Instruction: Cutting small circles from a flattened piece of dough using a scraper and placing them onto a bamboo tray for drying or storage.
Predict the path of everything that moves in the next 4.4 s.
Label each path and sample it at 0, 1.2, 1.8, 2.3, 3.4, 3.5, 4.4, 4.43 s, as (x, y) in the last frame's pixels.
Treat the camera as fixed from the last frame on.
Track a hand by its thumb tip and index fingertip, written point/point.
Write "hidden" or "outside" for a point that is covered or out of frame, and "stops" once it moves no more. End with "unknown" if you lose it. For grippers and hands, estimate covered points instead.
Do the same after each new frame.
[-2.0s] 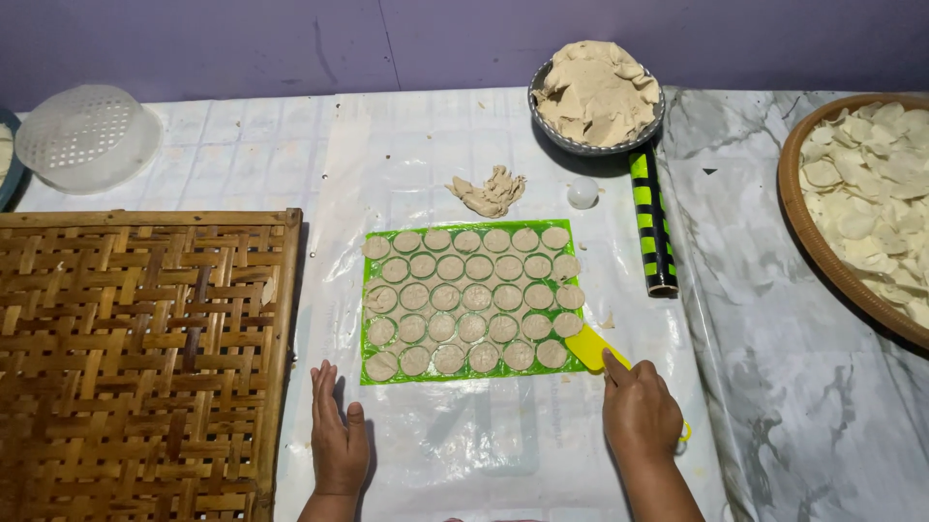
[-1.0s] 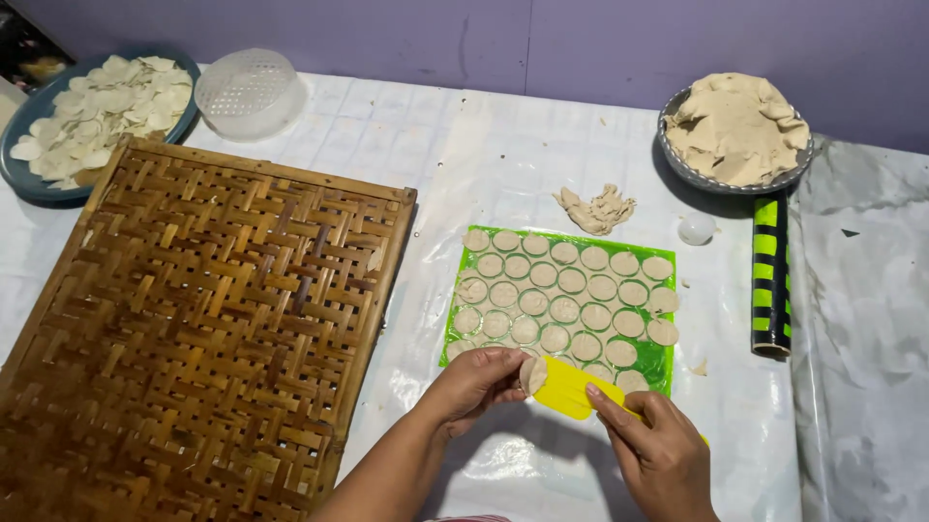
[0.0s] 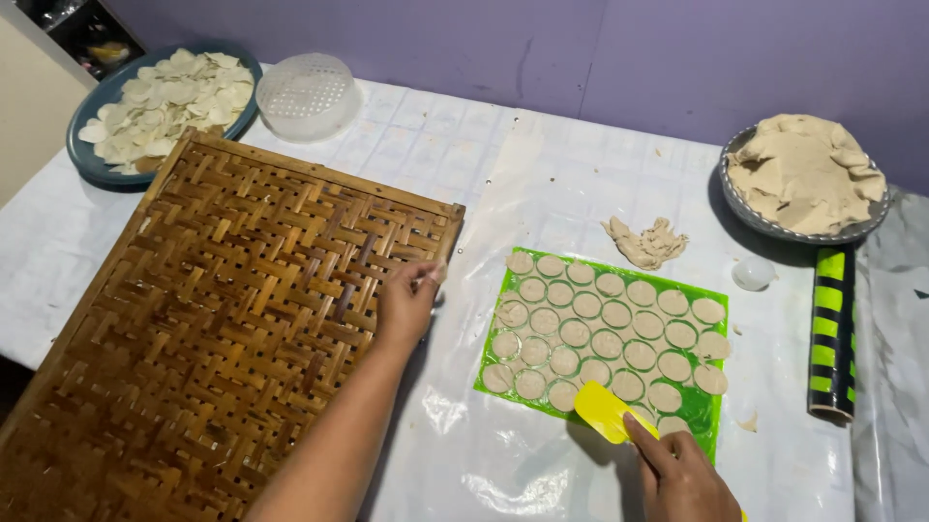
yellow plastic scraper: (613, 418) (627, 417) (633, 429) (727, 434) (735, 407) (744, 399) (632, 410) (631, 409)
small dough circle: (438, 271) (433, 218) stops
small dough circle: (710, 378) (710, 378) (710, 378) (710, 378) (710, 368) (722, 361) (592, 378) (592, 378)
left hand: (436, 274)/(439, 266) (419, 236)/(428, 210) (419, 240)/(402, 197) (522, 366)/(524, 336) (539, 423)/(543, 397) (540, 422)/(543, 396) (566, 365)/(574, 370) (565, 364)/(572, 368)
right hand: (641, 460)/(629, 418) (650, 451)/(650, 426) (659, 469)/(658, 443) (734, 468)/(741, 446) (738, 437)/(744, 415) (745, 433)/(753, 411) (656, 444)/(653, 412) (656, 444)/(654, 412)

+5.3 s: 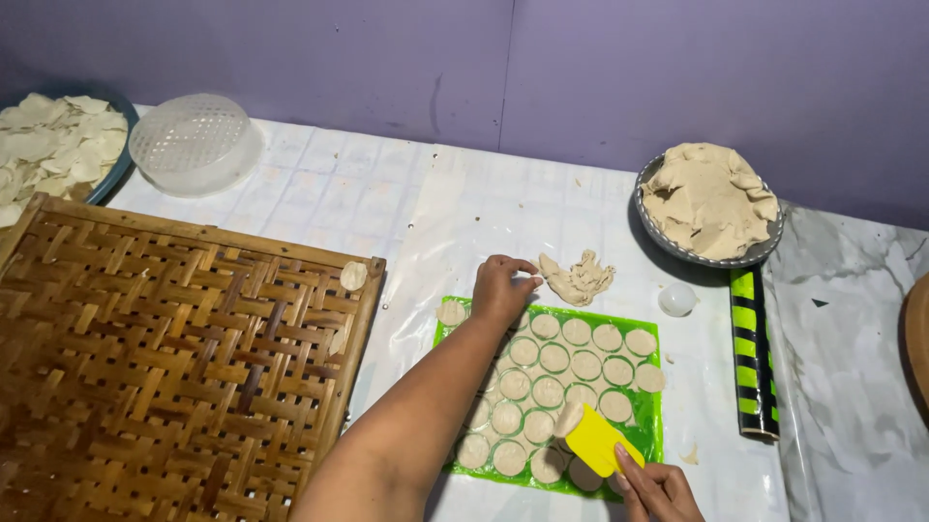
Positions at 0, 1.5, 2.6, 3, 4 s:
yellow plastic scraper: (602, 445) (567, 418) (551, 430) (561, 431) (569, 438)
small dough circle: (569, 419) (524, 395) (325, 303) (315, 274) (311, 269)
left hand: (539, 281)/(534, 273) (507, 378)/(513, 382) (324, 305)/(315, 301) (304, 270)/(304, 266) (285, 292)/(290, 248)
right hand: (624, 475)/(623, 451) (592, 451)/(588, 419) (574, 459)/(571, 437) (585, 457)/(582, 438) (590, 469)/(588, 450)

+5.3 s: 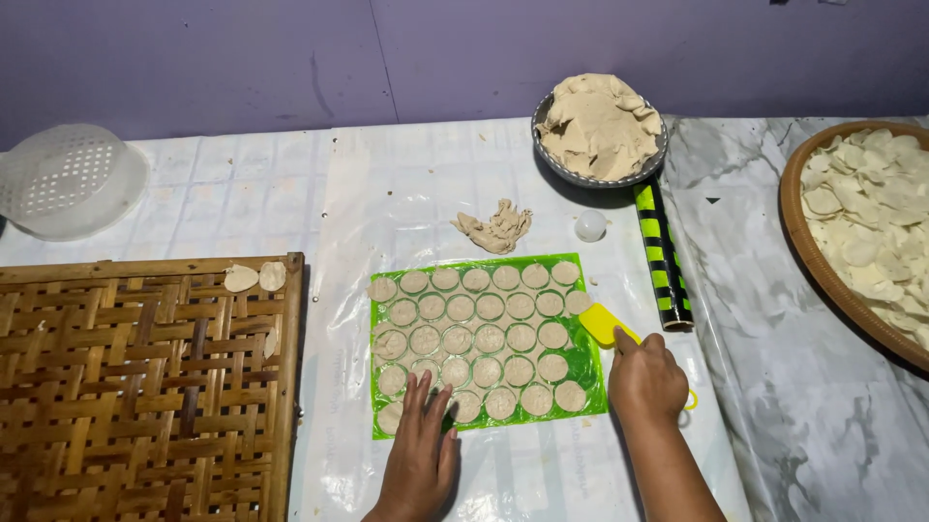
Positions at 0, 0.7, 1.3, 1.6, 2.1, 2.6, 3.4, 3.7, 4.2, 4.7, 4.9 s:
yellow plastic scraper: (607, 328) (596, 310) (514, 382) (506, 391) (500, 387) (514, 382) (523, 381) (525, 383) (556, 366) (594, 309) (597, 294)
small dough circle: (578, 302) (573, 288) (474, 371) (469, 377) (455, 374) (262, 327) (249, 297) stops
left hand: (451, 433)/(448, 387) (448, 411)/(438, 369) (454, 360)/(466, 359) (451, 369)/(464, 366) (444, 367)/(445, 364) (253, 326)/(255, 318) (250, 293)/(247, 289) (248, 296)/(238, 289) (242, 289)/(228, 278) (385, 379)/(383, 356) (402, 395)/(402, 372)
right hand: (619, 353)/(617, 335) (609, 339)/(607, 317) (552, 407)/(529, 379) (543, 414)/(520, 386) (533, 420)/(508, 382) (546, 405)/(532, 380) (550, 401)/(541, 381) (555, 403)/(543, 381) (579, 397)/(571, 371) (613, 328)/(610, 315) (615, 313)/(612, 298)

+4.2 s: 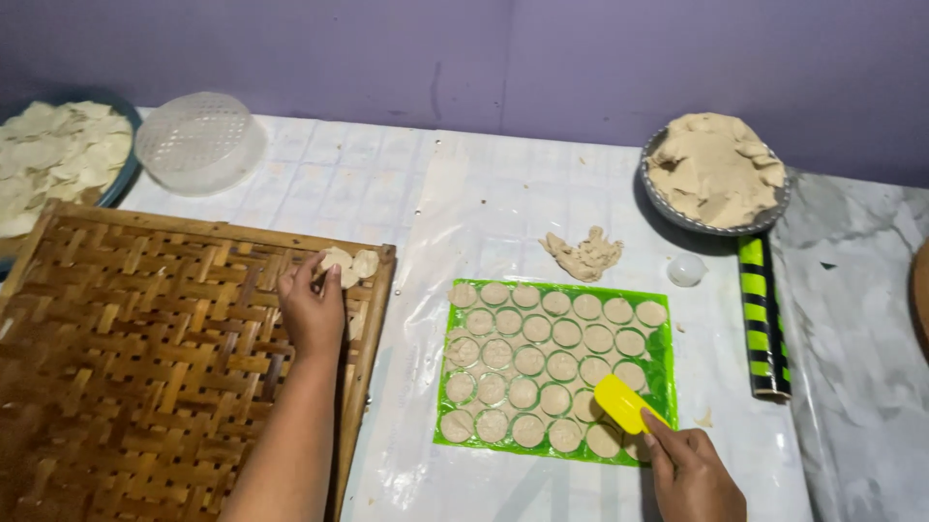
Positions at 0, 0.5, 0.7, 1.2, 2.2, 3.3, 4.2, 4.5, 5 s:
yellow plastic scraper: (627, 407) (677, 356) (683, 341) (682, 336) (582, 384) (561, 411) (574, 413) stops
small dough circle: (652, 313) (652, 313) (652, 313) (644, 314) (536, 373) (322, 307) (306, 282) stops
left hand: (337, 269)/(326, 256) (461, 385)/(462, 362) (475, 405)/(477, 382) (487, 418)/(492, 395) (510, 362)/(531, 365) (317, 299)/(323, 293) (296, 276)/(298, 270) (286, 280)/(272, 255) (312, 307)/(279, 248)
right hand: (649, 445)/(644, 416) (696, 380)/(694, 365) (700, 365)/(698, 349) (700, 360)/(695, 340) (624, 411)/(599, 379) (601, 442)/(577, 409) (621, 439)/(592, 416) (625, 440)/(595, 416) (620, 452)/(596, 420)

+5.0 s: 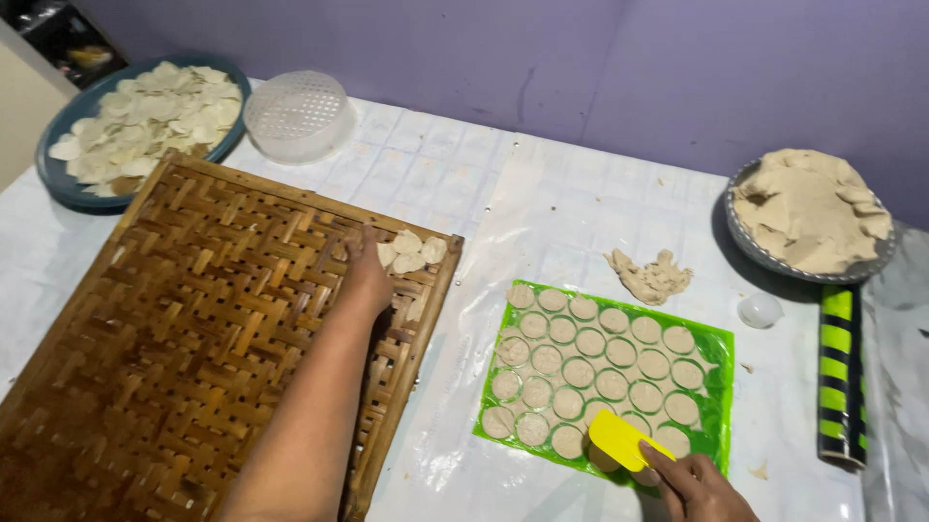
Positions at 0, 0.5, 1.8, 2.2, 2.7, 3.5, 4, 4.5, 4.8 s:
yellow plastic scraper: (624, 442) (750, 449) (742, 383) (723, 361) (680, 283) (750, 391) (724, 403) (720, 392) (663, 392)
small dough circle: (687, 374) (687, 374) (687, 374) (687, 374) (687, 374) (687, 374) (687, 374) (689, 364) (626, 368)
left hand: (382, 281)/(363, 221) (491, 370)/(482, 325) (497, 389)/(483, 352) (497, 387)/(482, 351) (501, 390)/(486, 351) (500, 388)/(484, 351) (501, 387)/(485, 352) (490, 382)/(479, 349) (495, 359)/(509, 354)
right hand: (666, 485)/(644, 447) (771, 491)/(770, 467) (761, 412)/(758, 393) (740, 392)/(740, 375) (706, 309)/(696, 285) (748, 421)/(761, 398) (722, 435)/(730, 411) (719, 425)/(728, 402) (680, 432)/(682, 394)

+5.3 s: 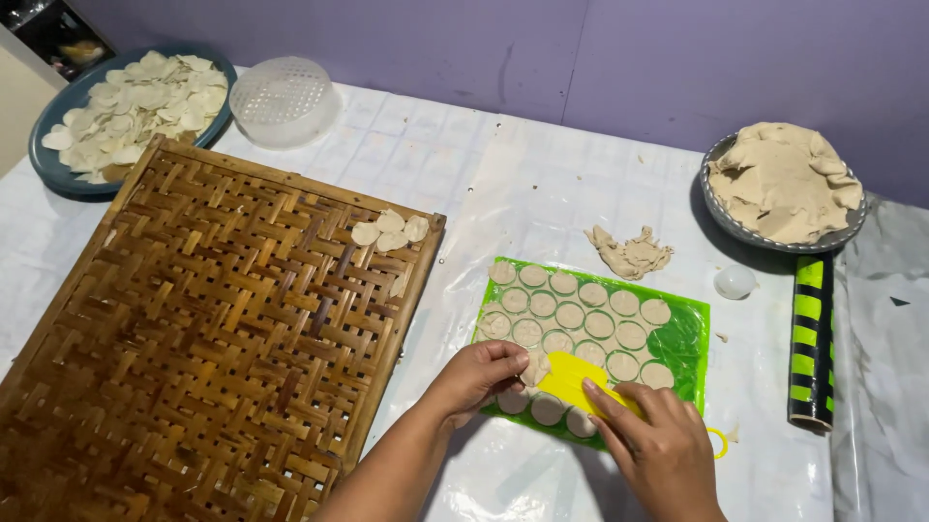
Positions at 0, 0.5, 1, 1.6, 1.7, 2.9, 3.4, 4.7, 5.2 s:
yellow plastic scraper: (579, 384) (579, 391) (601, 403) (607, 403) (607, 404) (609, 400) (609, 391) (688, 326) (654, 330)
small dough circle: (534, 368) (444, 306) (370, 227) (367, 216) stops
small dough circle: (655, 310) (655, 310) (655, 310) (655, 310) (655, 310) (655, 310) (655, 310) (652, 311) (625, 307)
left hand: (523, 359)/(529, 362) (442, 304)/(442, 302) (349, 231)/(360, 220) (345, 225)/(356, 212) (349, 222)/(355, 210) (356, 227)/(366, 208) (367, 245)/(338, 192) (502, 390)/(495, 353) (536, 356)/(549, 346)
right hand: (596, 422)/(587, 382) (593, 428)/(591, 390) (607, 428)/(617, 403) (610, 431)/(624, 407) (611, 431)/(625, 407) (615, 428)/(628, 404) (615, 429)/(622, 394) (689, 350)/(695, 332) (667, 358)/(669, 330)

